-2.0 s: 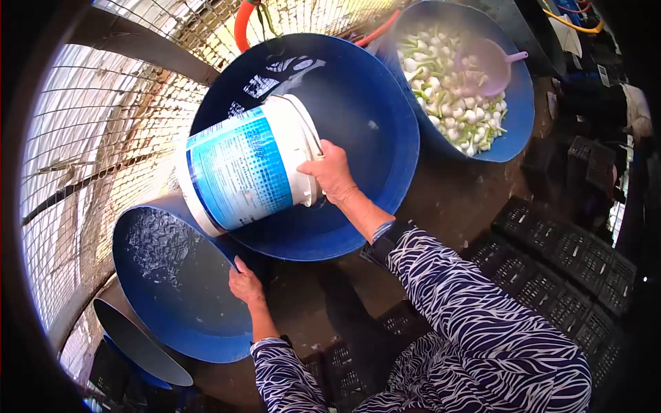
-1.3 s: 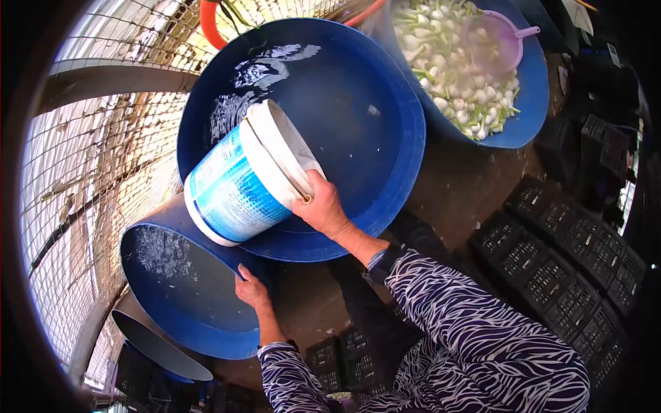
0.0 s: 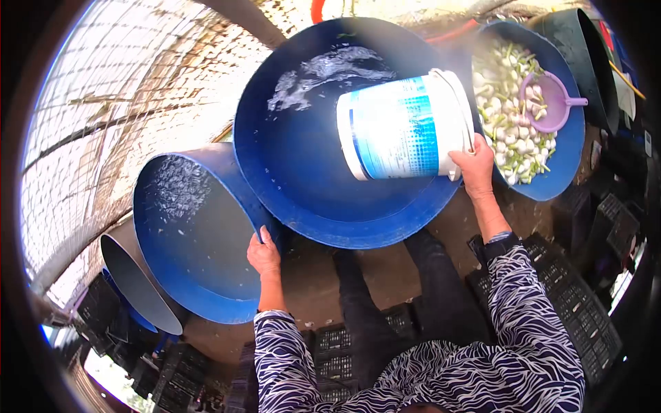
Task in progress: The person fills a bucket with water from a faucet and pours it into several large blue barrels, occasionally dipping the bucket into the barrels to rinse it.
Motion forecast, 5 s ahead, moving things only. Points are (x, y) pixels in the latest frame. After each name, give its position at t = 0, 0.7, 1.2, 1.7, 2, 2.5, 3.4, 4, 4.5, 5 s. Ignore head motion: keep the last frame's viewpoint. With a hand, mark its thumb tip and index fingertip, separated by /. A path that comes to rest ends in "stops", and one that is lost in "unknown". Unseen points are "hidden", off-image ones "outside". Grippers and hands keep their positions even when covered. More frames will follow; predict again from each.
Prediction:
white plastic bucket with blue label: (405, 126) (391, 171) (437, 68) (394, 98) (392, 180) (447, 210) (226, 224) (231, 207) (240, 193) (245, 199)
left hand: (264, 226)/(261, 230) (335, 207)/(350, 201) (351, 109)/(345, 76) (225, 340)/(161, 200) (262, 297)/(256, 284) (305, 341)/(308, 341) (230, 260)/(239, 250) (237, 236)/(236, 239) (244, 222)/(243, 229) (245, 235)/(259, 238)
right hand: (454, 151)/(459, 140) (410, 189)/(409, 173) (498, 68)/(492, 55) (477, 114)/(470, 89) (422, 185)/(429, 165) (476, 211)/(491, 200) (231, 213)/(231, 198) (234, 183)/(238, 167) (250, 181)/(252, 162) (217, 210)/(223, 202)

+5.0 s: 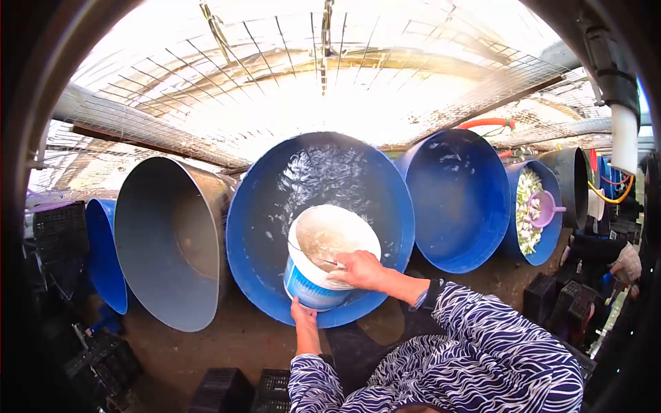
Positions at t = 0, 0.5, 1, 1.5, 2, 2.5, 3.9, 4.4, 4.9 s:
white plastic bucket with blue label: (327, 258) (404, 220) (395, 237) (325, 265) (335, 244) (387, 245) (334, 213) (348, 216) (435, 223)
left hand: (295, 296)/(303, 299) (356, 270)/(352, 275) (373, 304)/(358, 308) (315, 285)/(309, 289) (294, 277)/(304, 272) (334, 295)/(336, 291) (308, 248)/(299, 247) (305, 262)/(314, 251) (383, 284)/(382, 279)
right hand: (332, 277)/(337, 266) (426, 186)/(433, 181) (409, 209)/(409, 213) (332, 245)/(339, 249) (340, 250)/(348, 251) (413, 246)/(424, 230) (326, 225)/(336, 231) (353, 246)/(366, 236) (444, 197)/(453, 192)

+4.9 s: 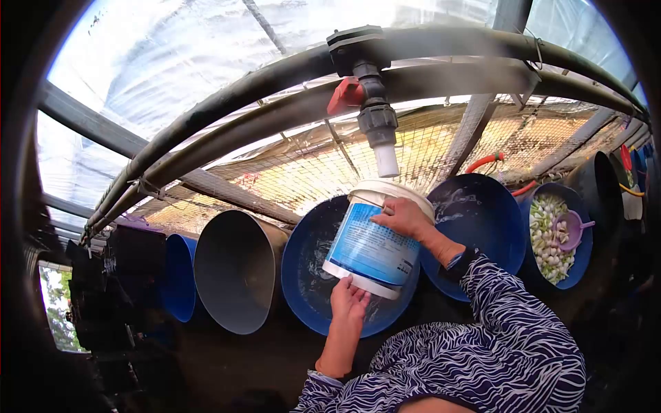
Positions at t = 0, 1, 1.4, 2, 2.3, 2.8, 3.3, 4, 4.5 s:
white plastic bucket with blue label: (378, 239) (349, 276) (362, 255) (355, 279) (348, 245) (332, 244) (351, 291) (367, 282) (351, 252)
left hand: (349, 275)/(353, 275) (341, 297)/(334, 300) (344, 281)/(349, 284) (334, 314)/(343, 314) (335, 286)/(334, 288) (314, 284)/(312, 279) (346, 288)/(342, 293) (343, 311)/(351, 310) (331, 291)/(334, 290)
right hand: (371, 220)/(388, 219) (354, 273)/(360, 258) (358, 259)/(362, 254) (347, 281)/(360, 276) (355, 230)/(372, 226) (340, 221)/(352, 228) (356, 273)/(365, 274) (357, 287)/(366, 285) (361, 237)/(378, 235)

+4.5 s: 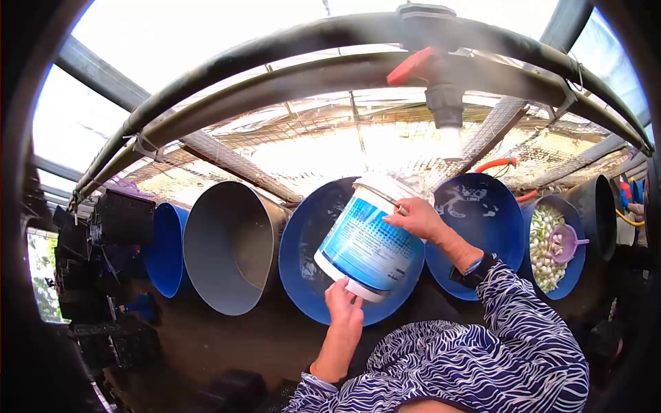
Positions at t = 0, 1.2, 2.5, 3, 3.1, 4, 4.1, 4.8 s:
white plastic bucket with blue label: (372, 237) (363, 249) (382, 210) (341, 260) (343, 267) (369, 256) (365, 262) (391, 211)
left hand: (345, 278)/(347, 277) (345, 273)/(345, 277) (378, 250)/(372, 249) (337, 286)/(332, 287) (338, 283)/(335, 287) (345, 282)/(351, 286) (340, 290)/(347, 293) (386, 233)/(381, 246)
right hand: (386, 222)/(402, 222) (354, 248)/(362, 250) (395, 176)/(406, 174) (348, 247)/(356, 252) (348, 253)/(357, 258) (364, 260)/(371, 260) (360, 266)/(369, 266) (413, 179)/(421, 180)

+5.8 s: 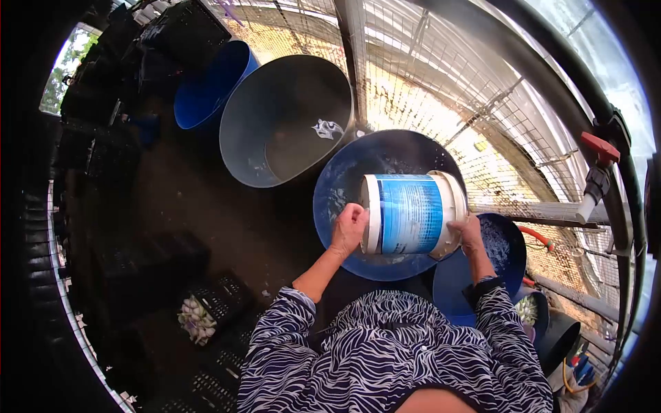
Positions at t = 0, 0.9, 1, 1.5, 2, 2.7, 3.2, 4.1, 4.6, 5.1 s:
white plastic bucket with blue label: (413, 214) (382, 217) (381, 215) (364, 208) (415, 199) (474, 212) (471, 213) (429, 210) (368, 206) (361, 202)
left hand: (367, 212)/(362, 213) (320, 190)/(315, 194) (319, 192)/(313, 195) (318, 190)/(312, 192) (319, 189)/(315, 193) (318, 191)/(311, 193) (425, 208)/(422, 210) (358, 197)/(350, 194) (318, 200)/(315, 203) (317, 201)/(314, 202)
right hand: (449, 223)/(452, 213) (406, 214)/(412, 210) (403, 212)/(409, 209) (375, 217)/(378, 209) (446, 213)/(453, 204) (511, 222)/(515, 207) (514, 219)/(513, 207) (474, 216)/(474, 204) (395, 209)/(398, 205) (379, 212)/(389, 210)

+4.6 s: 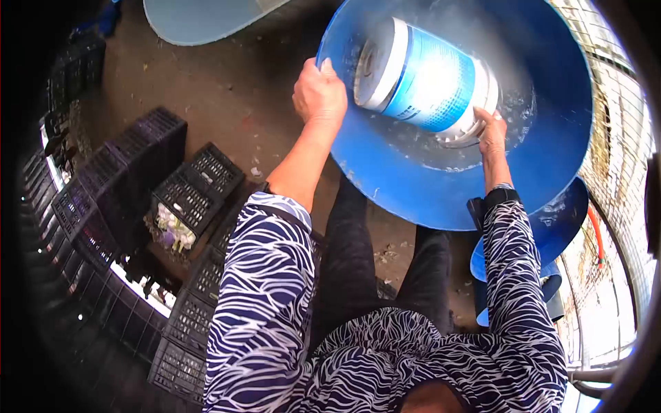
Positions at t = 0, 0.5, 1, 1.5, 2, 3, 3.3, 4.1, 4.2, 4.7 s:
white plastic bucket with blue label: (427, 82) (413, 70) (412, 70) (425, 96) (516, 243) (613, 319) (603, 315) (437, 87) (434, 85) (439, 83)
left hand: (328, 61)/(321, 65) (326, 64)/(319, 64) (325, 63)/(318, 64) (328, 65)/(321, 64) (412, 134)/(435, 135) (589, 382)/(598, 343) (549, 368)/(559, 313) (427, 131)/(387, 105) (424, 126)/(377, 104) (422, 108)/(404, 64)
right hand: (476, 108)/(479, 101) (443, 99)/(460, 100) (467, 108)/(470, 110) (437, 109)/(443, 127) outside unknown

